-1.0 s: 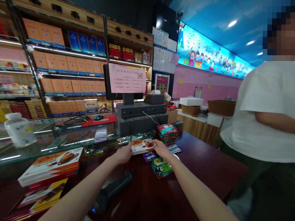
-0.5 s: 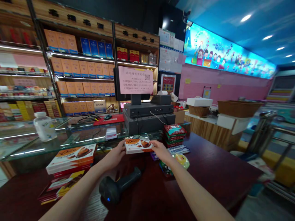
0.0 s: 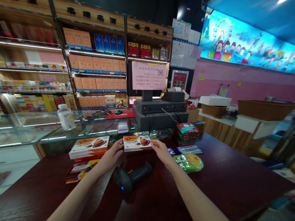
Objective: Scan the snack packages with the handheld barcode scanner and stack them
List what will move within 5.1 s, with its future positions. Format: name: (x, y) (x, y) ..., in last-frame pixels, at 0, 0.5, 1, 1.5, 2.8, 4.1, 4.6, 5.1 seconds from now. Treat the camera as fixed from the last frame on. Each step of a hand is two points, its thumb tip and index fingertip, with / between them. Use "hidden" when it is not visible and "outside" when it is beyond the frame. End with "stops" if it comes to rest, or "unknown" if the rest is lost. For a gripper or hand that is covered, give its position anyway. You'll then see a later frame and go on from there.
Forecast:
white and orange Dove chocolate box: (137, 143) (133, 141) (133, 142) (133, 141) (131, 144) (125, 149) (125, 150) (120, 148)
left hand: (123, 151)/(124, 139) (117, 152)/(117, 144) (116, 155)/(115, 146) (116, 153)/(116, 143) (114, 151)/(109, 140) (121, 156)/(120, 144) (120, 157)/(122, 148) (114, 155)/(115, 147)
right hand: (152, 147)/(148, 142) (149, 149)/(146, 142) (148, 150)/(147, 142) (149, 147)/(149, 141) (147, 150)/(148, 137) (137, 158)/(131, 146) (136, 155)/(131, 149) (139, 166)/(131, 154)

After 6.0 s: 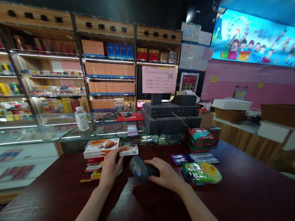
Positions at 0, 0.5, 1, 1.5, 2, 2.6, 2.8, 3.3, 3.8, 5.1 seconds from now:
white and orange Dove chocolate box: (128, 150) (127, 150) (128, 149) (128, 150) (128, 150) (128, 149) (128, 149) (136, 151) (140, 153) (140, 144)
black handheld barcode scanner: (144, 169) (155, 161) (155, 163) (156, 163) (143, 180) stops
left hand: (123, 155)/(123, 148) (121, 156)/(122, 147) (122, 155)/(122, 147) (122, 155)/(122, 147) (122, 155)/(123, 146) (121, 155)/(124, 148) (120, 154)/(123, 148) (123, 154)/(126, 148) (124, 154)/(127, 148) (124, 153)/(124, 142)
right hand: (150, 178)/(144, 163) (159, 170)/(154, 159) (160, 173)/(156, 162) (161, 174)/(156, 162) (151, 190)/(144, 172) (153, 175)/(146, 164) (154, 165)/(151, 156) (156, 157)/(155, 149) (159, 153)/(156, 150) (157, 154)/(155, 147)

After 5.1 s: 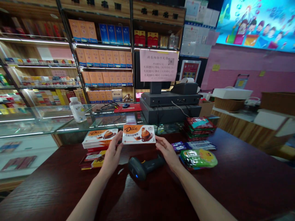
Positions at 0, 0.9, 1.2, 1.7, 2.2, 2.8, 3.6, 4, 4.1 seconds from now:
white and orange Dove chocolate box: (139, 134) (120, 129) (109, 130) (101, 133) stops
left hand: (122, 143)/(122, 132) (99, 137)/(96, 129) (86, 138)/(84, 132) (78, 142)/(77, 137) (80, 142)/(79, 137) (82, 143)/(80, 138) stops
right hand: (156, 143)/(154, 137) (134, 140)/(133, 131) (121, 138)/(121, 129) (109, 139)/(111, 129) (111, 141)/(112, 129) (112, 141)/(111, 130) (111, 143)/(109, 132) stops

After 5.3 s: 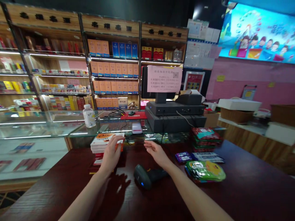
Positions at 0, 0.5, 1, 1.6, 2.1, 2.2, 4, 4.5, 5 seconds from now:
red and teal snack packet: (203, 132) (203, 132) (203, 132) (203, 132) (203, 132) (203, 132) (182, 135) (184, 134) (182, 136)
stack of red and green snack packets: (203, 142) (203, 142) (203, 142) (203, 142) (203, 142) (203, 142) (184, 144) (187, 143) (181, 142)
left hand: (120, 144)/(124, 140) (147, 148)/(152, 146) (162, 147)/(165, 144) (185, 140)/(180, 134) (183, 139)/(178, 136) (183, 140)/(178, 137) unknown
right hand: (147, 150)/(144, 142) (166, 150)/(162, 146) (181, 147)/(177, 142) (217, 137)/(212, 135) (226, 137)/(220, 135) (225, 137)/(218, 136) (194, 139)/(185, 140) (197, 135)/(191, 133) (192, 138)/(187, 137)

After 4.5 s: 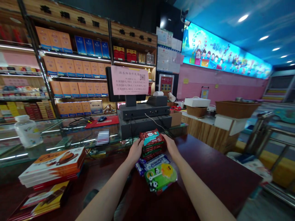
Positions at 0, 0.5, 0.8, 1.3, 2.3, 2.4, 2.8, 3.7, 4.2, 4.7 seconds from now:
red and teal snack packet: (151, 137) (148, 141) (136, 143) (108, 152) (99, 160) (98, 160) (97, 161) (91, 170) (93, 173) (97, 168)
stack of red and green snack packets: (152, 147) (145, 147) stops
left hand: (144, 140)/(144, 139) (140, 142)/(144, 143) (127, 146)/(130, 142) (100, 160)/(103, 150) (89, 174)/(91, 161) (88, 175)/(88, 160) (86, 176)/(90, 164) (80, 175)/(80, 177) (83, 171)/(80, 162) (94, 182)/(85, 157)
right hand: (163, 136)/(159, 135) (158, 140)/(154, 139) (149, 144)/(146, 141) (125, 153)/(122, 147) (117, 160)/(119, 150) (117, 160)/(116, 154) (117, 163)/(113, 159) (113, 164)/(114, 168) (113, 162)/(114, 164) (116, 155)/(118, 157)

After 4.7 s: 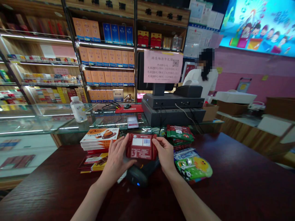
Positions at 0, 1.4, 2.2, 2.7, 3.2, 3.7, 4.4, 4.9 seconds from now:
black handheld barcode scanner: (141, 174) (141, 174) (142, 161) (145, 154) (144, 158) (138, 174) stops
red and teal snack packet: (141, 147) (125, 144) (121, 144) (121, 144) (121, 144) (124, 144) (135, 150) (138, 145)
left hand: (133, 158)/(128, 136) (117, 152)/(115, 136) (115, 151)/(113, 135) (115, 152)/(114, 136) (114, 152)/(114, 136) (116, 153)/(116, 136) (124, 155)/(127, 139) (124, 151)/(119, 133)
right hand: (153, 139)/(153, 141) (157, 169)/(144, 158) (148, 170)/(143, 155) (149, 164)/(146, 151) (149, 169)/(144, 151) (146, 182)/(137, 164) (147, 150)/(146, 150) (149, 146)/(148, 148)

